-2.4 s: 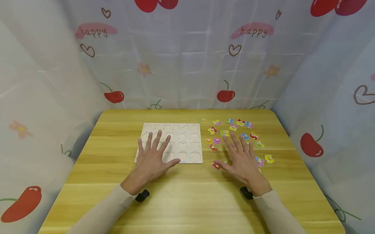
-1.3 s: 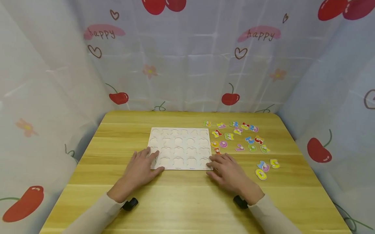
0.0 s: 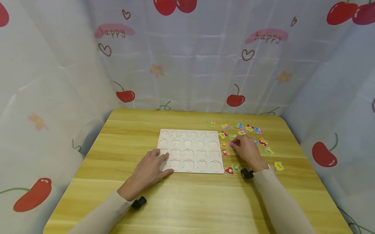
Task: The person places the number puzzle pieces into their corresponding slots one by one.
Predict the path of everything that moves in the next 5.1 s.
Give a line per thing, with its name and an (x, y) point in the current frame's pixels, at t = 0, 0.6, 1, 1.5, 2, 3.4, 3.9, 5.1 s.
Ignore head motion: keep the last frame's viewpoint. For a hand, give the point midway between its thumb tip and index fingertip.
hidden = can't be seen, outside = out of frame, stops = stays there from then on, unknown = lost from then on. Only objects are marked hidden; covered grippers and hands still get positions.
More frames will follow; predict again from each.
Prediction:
pink number 0 piece: (231, 145) (202, 135) (174, 136) (164, 134) stops
orange number 1 piece: (225, 153) (225, 153) (225, 153) (225, 153) (225, 153) (225, 153) (225, 153) (197, 140)
right hand: (233, 144) (202, 135) (176, 135) (165, 134) (167, 135) (224, 148) (227, 154) (198, 140)

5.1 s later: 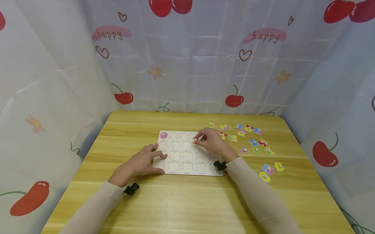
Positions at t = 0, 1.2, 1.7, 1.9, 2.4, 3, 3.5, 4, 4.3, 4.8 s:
orange number 1 piece: (195, 141) (173, 136) stops
right hand: (197, 141) (174, 135) (174, 136) (176, 136) (183, 135) (208, 136) (242, 136) (253, 140) (254, 142) (253, 139)

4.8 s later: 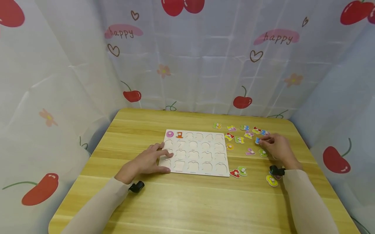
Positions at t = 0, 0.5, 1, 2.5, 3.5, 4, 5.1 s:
blue number 2 piece: (258, 140) (246, 136) (226, 136) (190, 136) stops
right hand: (261, 141) (248, 135) (227, 134) (191, 135) (196, 135) (219, 142) (243, 168)

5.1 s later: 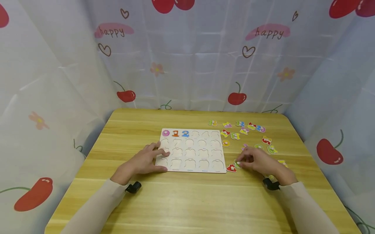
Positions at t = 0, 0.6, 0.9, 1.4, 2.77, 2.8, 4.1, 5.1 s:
green number 3 piece: (238, 164) (239, 160) (238, 158) (228, 149) (195, 134) stops
right hand: (240, 164) (240, 160) (240, 158) (231, 149) (197, 134) (197, 134) (202, 131) (227, 148)

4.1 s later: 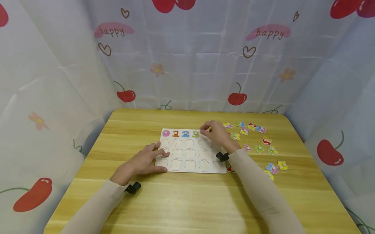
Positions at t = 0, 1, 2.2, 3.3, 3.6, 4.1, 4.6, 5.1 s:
red number 4 piece: (230, 169) (230, 169) (231, 169) (231, 161) (227, 155) (217, 143) (207, 136) (205, 135)
right hand: (202, 132) (227, 149) (233, 170) (233, 162) (230, 156) (218, 145) (208, 137) (206, 135)

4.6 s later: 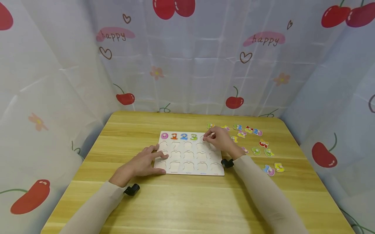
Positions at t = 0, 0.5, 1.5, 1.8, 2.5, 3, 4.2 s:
yellow number 5 piece: (279, 167) (279, 167) (279, 167) (279, 167) (279, 167) (279, 167) (269, 154)
right hand: (206, 139) (204, 137) (205, 138) (207, 138) (234, 143) (269, 156) (272, 155)

